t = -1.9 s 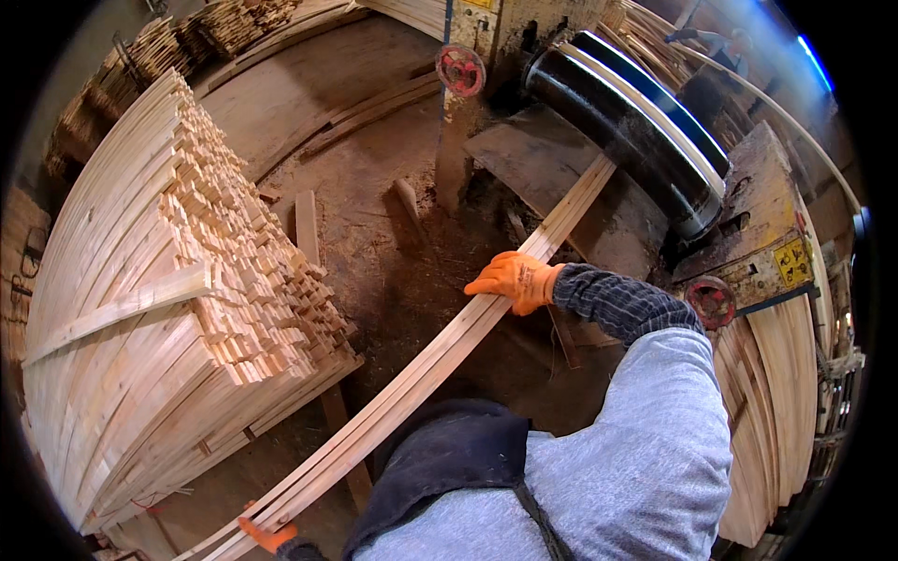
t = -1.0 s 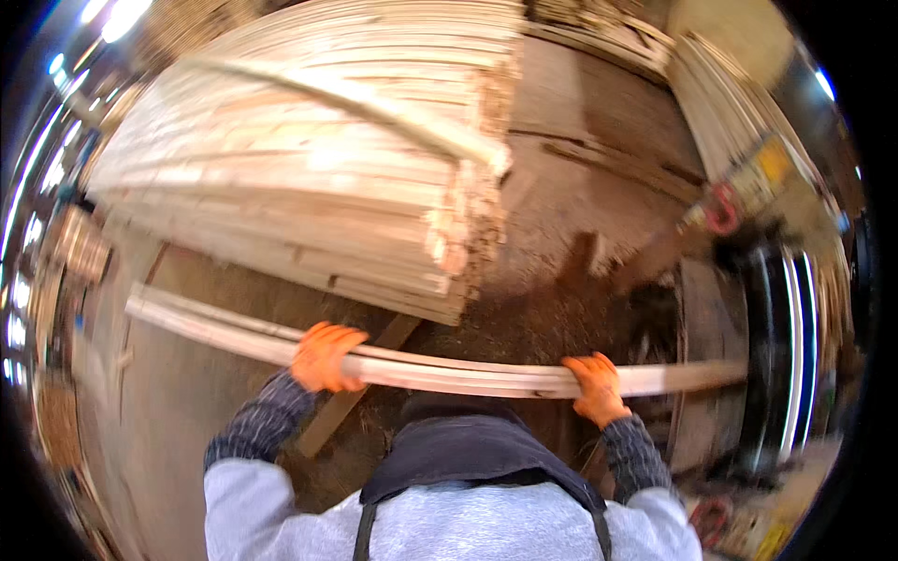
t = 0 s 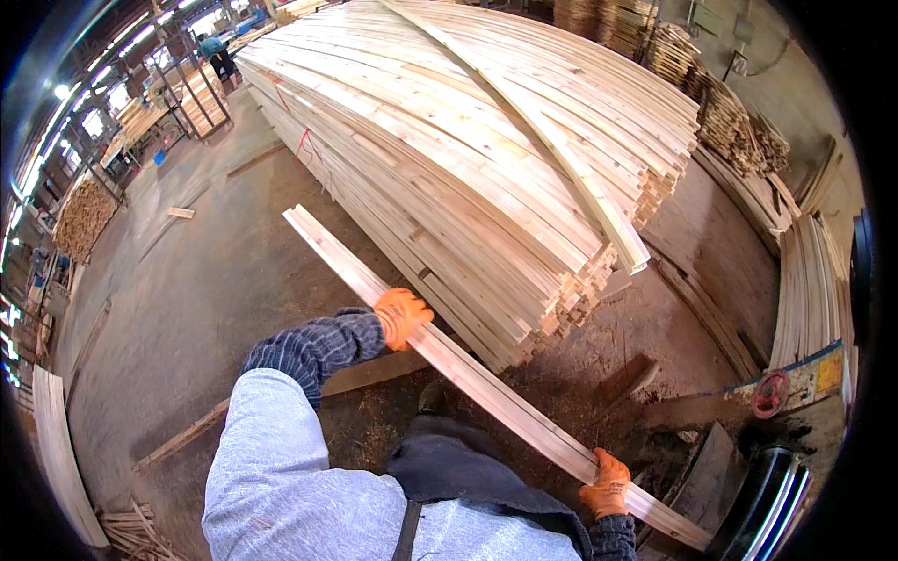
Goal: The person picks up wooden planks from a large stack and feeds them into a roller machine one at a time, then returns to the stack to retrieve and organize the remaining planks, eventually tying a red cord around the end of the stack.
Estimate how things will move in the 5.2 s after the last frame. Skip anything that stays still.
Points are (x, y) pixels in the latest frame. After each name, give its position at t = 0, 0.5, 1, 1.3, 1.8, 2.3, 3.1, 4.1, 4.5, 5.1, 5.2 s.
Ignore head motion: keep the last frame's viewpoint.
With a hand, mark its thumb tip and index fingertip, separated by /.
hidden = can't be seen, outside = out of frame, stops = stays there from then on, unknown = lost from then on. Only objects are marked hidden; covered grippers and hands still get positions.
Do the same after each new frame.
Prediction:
bundle of long pale wooden planks: (484, 390) (512, 411) (529, 418) (533, 406) hidden hidden hidden hidden hidden hidden hidden
bundle of long pale wooden planks: (533, 115) (533, 115) (533, 115) (533, 115) (533, 115) (533, 115) (533, 115) (537, 135) (548, 144) (493, 116) (486, 131)
long pale wooden plank: hidden hidden hidden (410, 153) (388, 124) (363, 143) (401, 95) hidden hidden hidden hidden
left hand: (405, 344)/(426, 319) (421, 366)/(455, 329) (452, 372)/(459, 352) (482, 347)/(498, 328) (400, 118)/(380, 122) (372, 128)/(379, 132) (411, 92)/(415, 86) (508, 106)/(505, 97) (504, 88)/(502, 91) (486, 99)/(506, 115) (481, 110)/(507, 126)
right hand: (583, 486)/(596, 449) (531, 453)/(539, 404) (552, 323)/(555, 276) (492, 224)/(490, 168) (509, 210)/(486, 163) (468, 247)/(454, 202) (527, 258)/(541, 204) (591, 196)/(611, 171) (664, 260)/(657, 251) (622, 256)/(607, 251) (613, 205)/(592, 212)

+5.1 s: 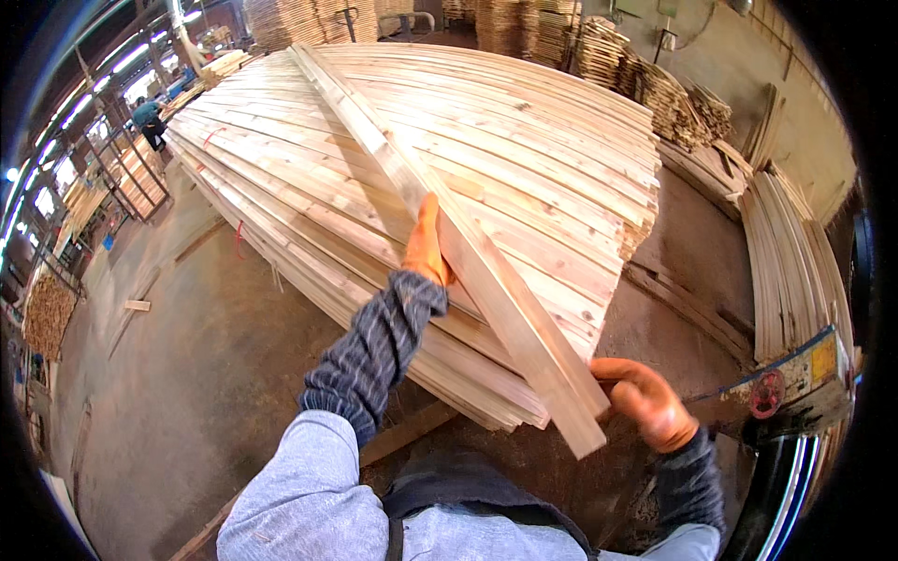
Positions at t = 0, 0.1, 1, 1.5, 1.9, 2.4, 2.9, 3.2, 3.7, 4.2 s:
bundle of long pale wooden planks: (442, 217) (434, 227) (365, 216) (371, 229) (440, 270) (557, 448) (619, 526) (591, 532) (626, 534) (637, 534)
left hand: (429, 191)/(453, 199) (426, 211)/(458, 217) (511, 400)/(539, 396) (383, 258)/(404, 236) (387, 187)/(412, 177) (304, 218)/(336, 192) (382, 417)/(396, 409) (430, 471)/(447, 447) (417, 437)/(430, 419) (445, 454)/(443, 438)
right hand: (615, 382)/(595, 361) (603, 327)/(574, 321) (386, 253)/(413, 200) (494, 407)/(507, 335) (604, 543)/(640, 493) (611, 529)/(633, 487) (631, 534)/(646, 502) (560, 523)/(562, 495) (612, 524)/(619, 497) (554, 506)/(567, 478)

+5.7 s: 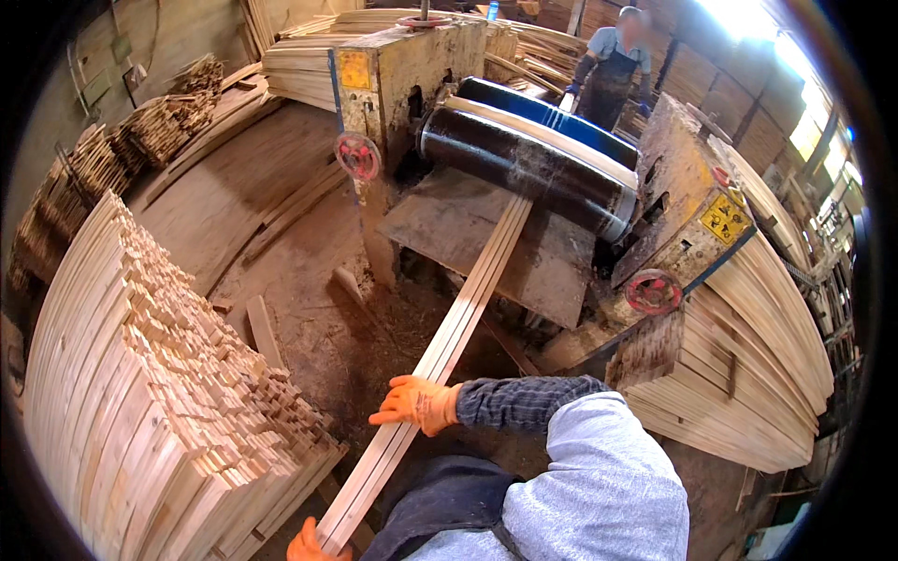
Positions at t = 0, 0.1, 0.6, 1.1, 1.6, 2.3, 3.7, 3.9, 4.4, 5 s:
bundle of long pale wooden planks: (435, 365) (431, 368) (353, 437) (340, 434) hidden hidden hidden hidden hidden hidden
left hand: (351, 546)/(311, 519) (353, 521)/(327, 495) (346, 487)/(316, 473) (240, 546)/(212, 547) outside (157, 549)/(147, 560) unknown
right hand: (422, 427)/(368, 423) (425, 426)/(368, 419) (412, 423)/(367, 417) (228, 461)/(192, 448) (178, 467)/(142, 464) (208, 497)/(179, 493) unknown

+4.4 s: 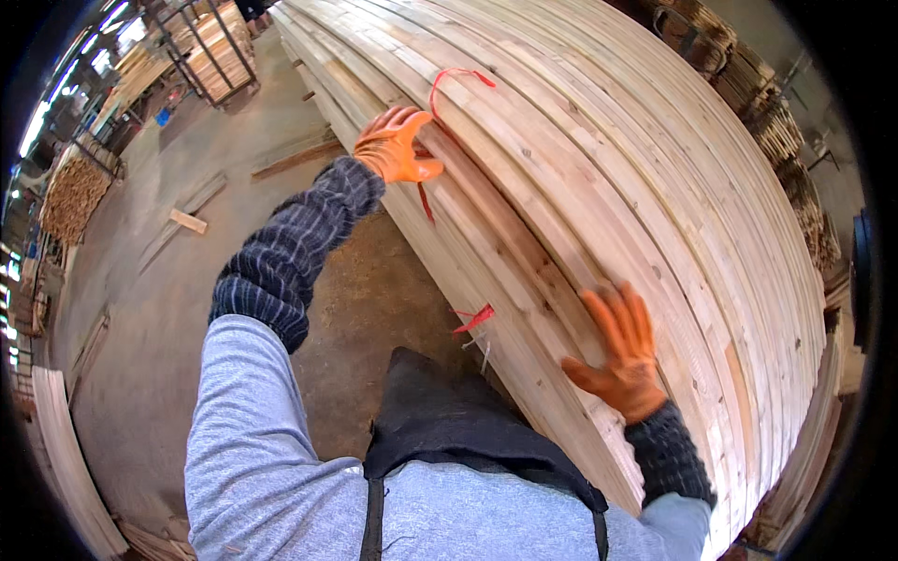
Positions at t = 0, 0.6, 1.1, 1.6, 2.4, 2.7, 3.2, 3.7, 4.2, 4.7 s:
long thin wooden plank: (491, 196) (476, 168) (501, 90) (575, 109) (504, 64) (504, 64) (504, 64) hidden hidden hidden
red plastic cord: (428, 140) (428, 140) (428, 140) (447, 151) (444, 148) (431, 146) (428, 135) (442, 128) (470, 156) (437, 127)
left hand: (437, 170)/(425, 122) (414, 121)/(434, 109) (430, 40)/(431, 11) (459, 83)/(465, 76) (403, 52)/(438, 55) (388, 82)/(410, 83) (395, 66)/(420, 62) outside/(466, 4) (387, 30)/(384, 27) outside
right hand: (575, 361)/(591, 298) (577, 325)/(565, 271) (619, 282)/(641, 216) (645, 219)/(649, 181) (489, 185)/(488, 180) (482, 162)/(490, 174) (502, 160)/(516, 189) (537, 206)/(528, 249) (426, 261)/(441, 277) (546, 103)/(544, 106)

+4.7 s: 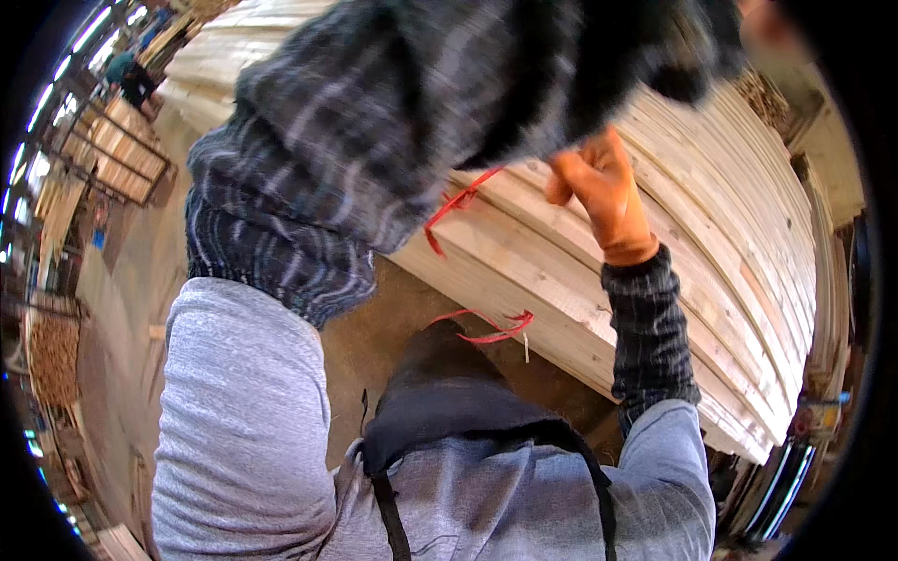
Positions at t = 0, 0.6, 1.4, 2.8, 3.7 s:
red plastic cord: (463, 196) (546, 208) (421, 203) (419, 283) hidden
left hand: outside (462, 194)/(453, 190) (434, 296)/(435, 282) (373, 365)/(388, 364) (270, 460)/(276, 461)
right hand: (565, 128)/(549, 122) (627, 255)/(612, 171) (478, 276)/(466, 236) (531, 279)/(508, 241) (567, 296)/(564, 248)

